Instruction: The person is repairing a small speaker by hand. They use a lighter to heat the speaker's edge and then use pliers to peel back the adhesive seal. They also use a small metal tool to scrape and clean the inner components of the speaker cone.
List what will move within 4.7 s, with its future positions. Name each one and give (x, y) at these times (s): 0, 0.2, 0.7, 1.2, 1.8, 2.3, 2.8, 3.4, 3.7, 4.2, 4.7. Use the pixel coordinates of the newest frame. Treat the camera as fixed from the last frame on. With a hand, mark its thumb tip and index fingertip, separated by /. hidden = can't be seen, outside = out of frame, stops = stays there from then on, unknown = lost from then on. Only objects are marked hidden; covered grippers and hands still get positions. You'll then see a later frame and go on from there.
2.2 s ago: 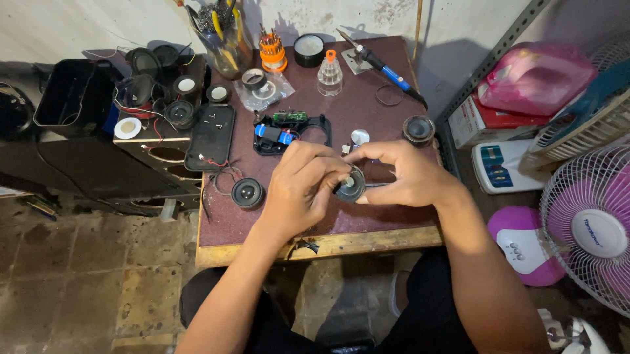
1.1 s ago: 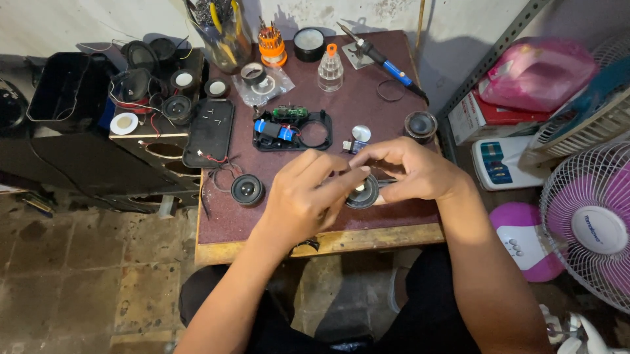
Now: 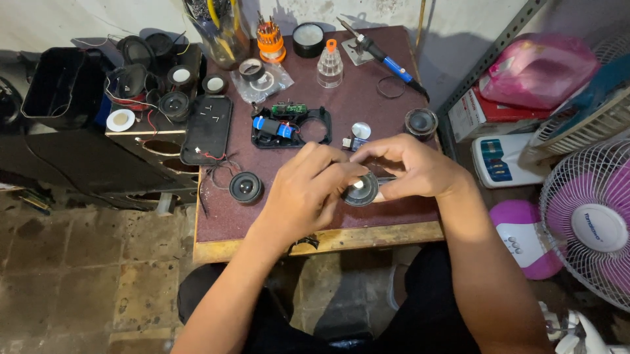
small round black speaker driver: (359, 187) (361, 186) (362, 188) (361, 192) (360, 193) (361, 190) (363, 189) (348, 169) (346, 164) (343, 163) (346, 169)
left hand: (347, 171)/(361, 176) (347, 172)/(367, 176) (342, 174)/(366, 178) (337, 172)/(366, 180) (340, 175)/(364, 177) (340, 173)/(361, 181) (351, 179)/(360, 183) (350, 168)/(347, 165) stops
right hand: (373, 199)/(350, 175) (374, 197)/(351, 174) (374, 199)/(352, 177) (374, 200)/(358, 181) (373, 203)/(347, 178) (372, 196)/(352, 176) (374, 196)/(353, 177) (362, 180)/(346, 151) (362, 175)/(342, 148) (361, 180)/(342, 152) (355, 184)/(337, 156)

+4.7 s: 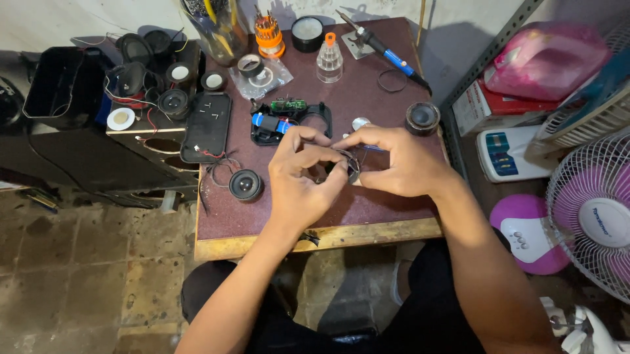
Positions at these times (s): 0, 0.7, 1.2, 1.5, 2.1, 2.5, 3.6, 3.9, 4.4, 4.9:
small round black speaker driver: (344, 165) (340, 148) (338, 147) (338, 149) (334, 149) (332, 149) (329, 143) stops
left hand: (340, 161)/(343, 161) (341, 155)/(338, 150) (339, 152)/(342, 148) (338, 155)/(341, 151) (332, 153)/(336, 151) (328, 153)/(331, 153) (320, 148)/(322, 151) stops
right hand: (353, 180)/(335, 152) (351, 159)/(337, 132) (354, 160)/(339, 132) (354, 164)/(342, 137) (333, 162)/(335, 136) (328, 162)/(333, 137) (327, 160)/(334, 132) (331, 161)/(330, 124) stops

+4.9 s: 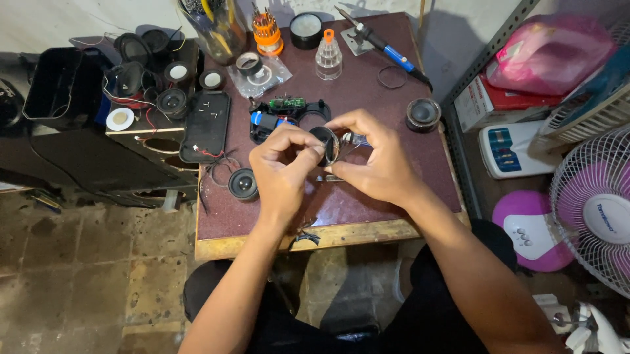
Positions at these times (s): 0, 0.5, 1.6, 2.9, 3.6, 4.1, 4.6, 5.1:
small round black speaker driver: (325, 146) (325, 144) (321, 137) (332, 144) (334, 140) (333, 144) (336, 144) (338, 145)
left hand: (319, 148)/(319, 147) (303, 140)/(305, 141) (296, 128)/(320, 102) (309, 129)/(335, 114) (330, 160)/(340, 120) (331, 155)/(340, 121) (332, 150)/(344, 123) (333, 149)/(347, 127)
right hand: (330, 164)/(325, 124) (328, 162)/(330, 125) (314, 164)/(323, 124) (337, 158)/(335, 149) (341, 151)/(342, 150) (339, 156)/(338, 152) (343, 152)/(340, 151) (345, 153)/(341, 151)

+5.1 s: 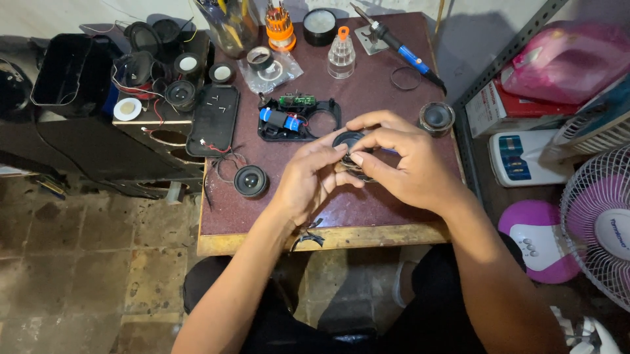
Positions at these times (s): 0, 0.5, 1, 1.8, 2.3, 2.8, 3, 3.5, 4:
small round black speaker driver: (348, 147) (334, 135) (317, 126) (329, 136) (336, 139) (337, 136) (337, 136) (343, 140) (338, 136)
slim metal cutter tool: (359, 180) (359, 180) (366, 177) (370, 167) (375, 167) (376, 162) (378, 162) (383, 167) (375, 168)
left hand: (343, 150)/(357, 128) (328, 137)/(338, 107) (311, 128)/(319, 94) (328, 141)/(329, 101) (335, 149)/(336, 108) (333, 136)/(342, 111) (331, 134)/(343, 112) (343, 142)/(346, 118) (339, 140)/(341, 115)
right hand: (356, 156)/(352, 153) (378, 142)/(377, 136) (360, 181)/(365, 177) (379, 174)/(366, 163) (379, 166)/(367, 160) (377, 159)/(359, 152) (379, 161)/(359, 151) (374, 170)/(361, 155) (366, 168)/(345, 147)

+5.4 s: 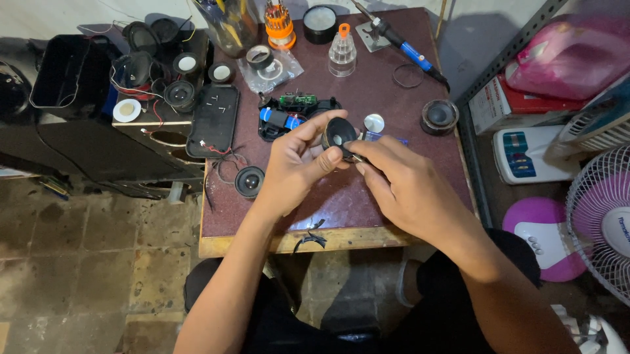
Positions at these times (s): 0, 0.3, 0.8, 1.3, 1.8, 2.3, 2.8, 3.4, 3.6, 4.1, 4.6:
small round black speaker driver: (339, 136) (338, 135) (339, 136) (339, 141) (343, 144) (353, 151) (359, 155) (358, 153) (359, 154) (361, 162) (363, 166)
slim metal cutter tool: (377, 170) (376, 169) (375, 171) (378, 173) (382, 171) (388, 176) (394, 179) (393, 179) (396, 177) (399, 184) (396, 185)
left hand: (341, 149)/(340, 114) (340, 148)/(338, 112) (342, 153)/(336, 114) (343, 163)/(338, 119) (342, 160)/(343, 123) (350, 160)/(359, 133) (356, 160)/(373, 137) (354, 156)/(370, 138) (353, 158)/(373, 137) (351, 162)/(379, 147) (354, 160)/(375, 165)
right hand: (362, 164)/(344, 146) (360, 162)/(341, 145) (360, 164)/(345, 147) (361, 166)/(344, 151) (366, 167)/(343, 150) (375, 171)/(352, 156) (386, 184)/(361, 162) (388, 182)/(362, 161) (386, 180)/(365, 160) (388, 186)/(362, 165) (387, 185)/(363, 170)

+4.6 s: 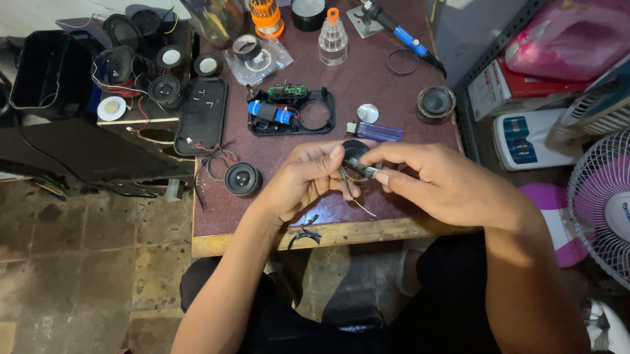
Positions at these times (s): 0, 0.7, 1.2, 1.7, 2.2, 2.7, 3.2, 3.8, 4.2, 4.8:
small round black speaker driver: (354, 159) (355, 159) (351, 157) (334, 137) (331, 140) (334, 140) (342, 143) (345, 144) (345, 145) (352, 153)
slim metal cutter tool: (390, 178) (391, 178) (408, 167) (408, 144) (397, 150) (394, 149) (397, 151) stops
left hand: (345, 154)/(367, 157) (344, 154)/(372, 148) (338, 165)/(365, 133) (338, 167)/(334, 107) (343, 168)/(330, 109) (347, 169)/(335, 111) (352, 173)/(339, 113) (357, 173)/(348, 114) (357, 174)/(348, 113) (358, 180)/(355, 120)
right hand: (380, 178)/(356, 163) (381, 180)/(355, 163) (401, 176)/(380, 166) (389, 147)/(380, 134) (377, 147)/(361, 136) (371, 146)/(355, 135) (373, 143)/(358, 131) (371, 144)/(365, 134) (365, 141)/(366, 135) (360, 146)/(377, 141)

